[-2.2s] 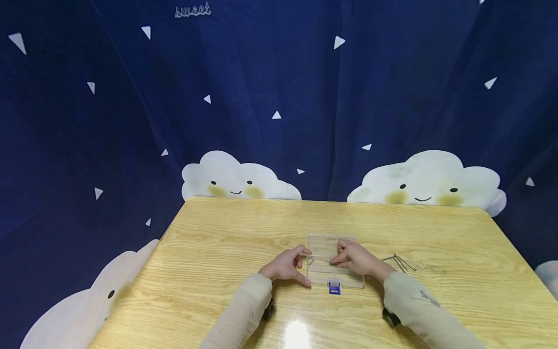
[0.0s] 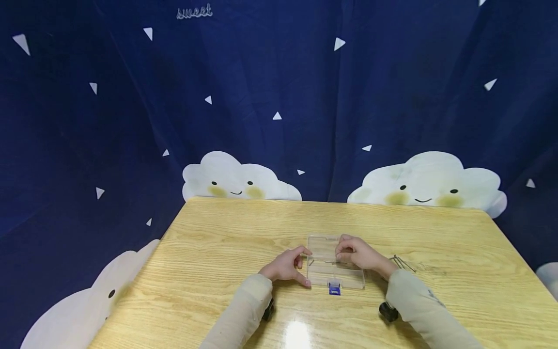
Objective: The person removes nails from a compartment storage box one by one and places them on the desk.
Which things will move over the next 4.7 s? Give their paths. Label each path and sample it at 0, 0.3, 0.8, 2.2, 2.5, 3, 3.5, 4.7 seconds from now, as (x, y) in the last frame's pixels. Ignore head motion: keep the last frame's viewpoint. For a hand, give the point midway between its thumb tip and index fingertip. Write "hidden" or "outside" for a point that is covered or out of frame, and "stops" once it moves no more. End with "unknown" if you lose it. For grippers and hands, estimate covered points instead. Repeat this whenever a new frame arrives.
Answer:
small metal nail: (337, 260) (342, 255) (358, 250) (374, 244) (376, 244) hidden hidden hidden
right hand: (337, 257) (343, 254) (359, 245) (375, 241) (377, 238) (370, 242) (359, 245) (323, 258)

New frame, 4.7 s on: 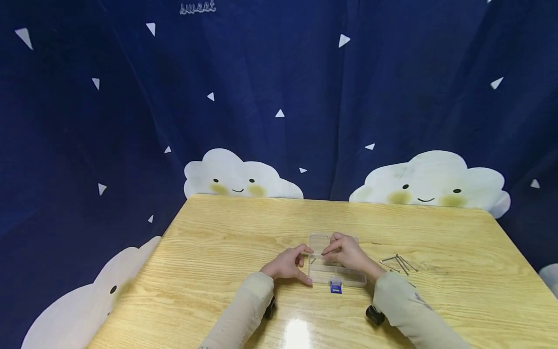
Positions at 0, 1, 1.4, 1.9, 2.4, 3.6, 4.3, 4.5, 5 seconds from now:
small metal nail: (313, 261) (314, 260) (314, 262) (315, 263) (315, 263) (331, 261) (348, 259) (353, 256) (368, 254)
right hand: (325, 256) (321, 260) (318, 262) (318, 264) (317, 264) (336, 259) (353, 257) (359, 256) (371, 252)

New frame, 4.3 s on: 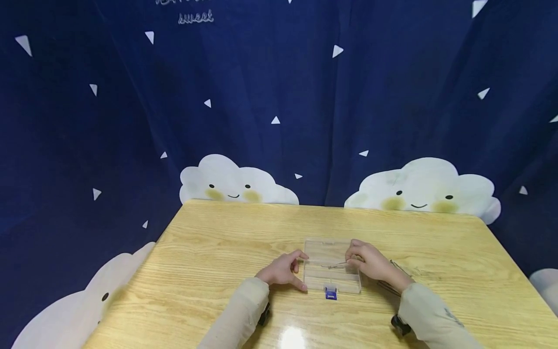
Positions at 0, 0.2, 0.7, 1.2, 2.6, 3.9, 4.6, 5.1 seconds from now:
small metal nail: (343, 264) (348, 261) (362, 259) (368, 255) stops
right hand: (348, 262) (353, 261) (365, 257) (372, 253) (365, 246) (330, 267) (332, 271) (333, 271)

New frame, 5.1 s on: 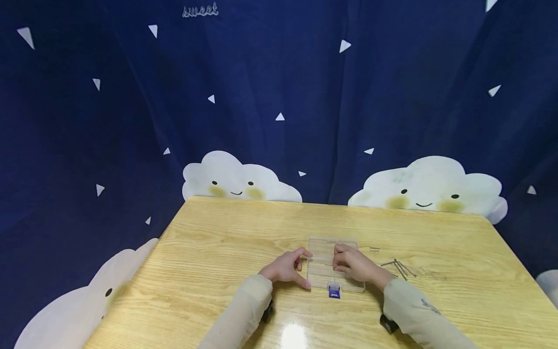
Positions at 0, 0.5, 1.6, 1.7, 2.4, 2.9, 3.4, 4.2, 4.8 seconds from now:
small metal nail: (334, 269) (334, 269) (346, 260) (350, 257) (371, 249) (371, 250) (373, 249) hidden hidden
right hand: (336, 270) (336, 269) (348, 258) (351, 256) (373, 249) (372, 248) (375, 246) (368, 254) (353, 265)

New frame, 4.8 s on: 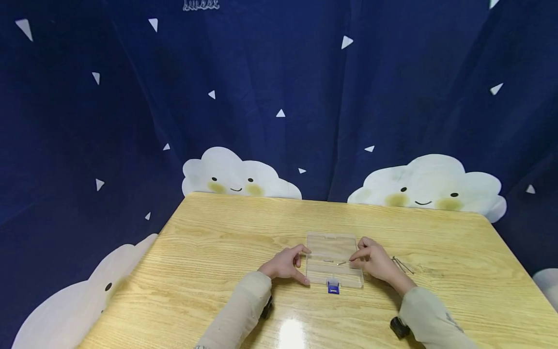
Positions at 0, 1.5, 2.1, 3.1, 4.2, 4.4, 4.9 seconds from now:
small metal nail: (342, 263) (341, 266) (341, 266) (340, 266) (341, 266) (343, 263) (359, 257)
right hand: (352, 262) (344, 266) (343, 265) (343, 266) (345, 262) (349, 259) (361, 252)

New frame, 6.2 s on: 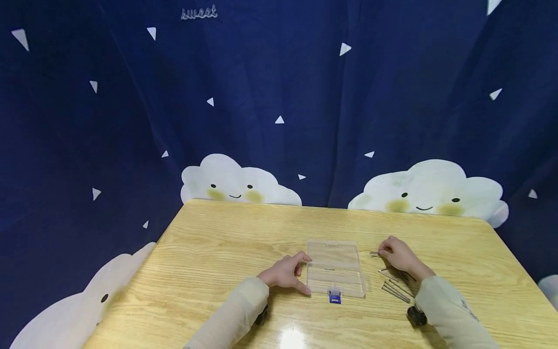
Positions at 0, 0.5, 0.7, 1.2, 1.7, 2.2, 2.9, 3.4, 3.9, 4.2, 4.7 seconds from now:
right hand: (381, 251) (378, 250) (374, 250) (357, 257) (339, 270) (338, 271) (335, 274) (335, 273) (336, 273) (335, 274) (330, 272)

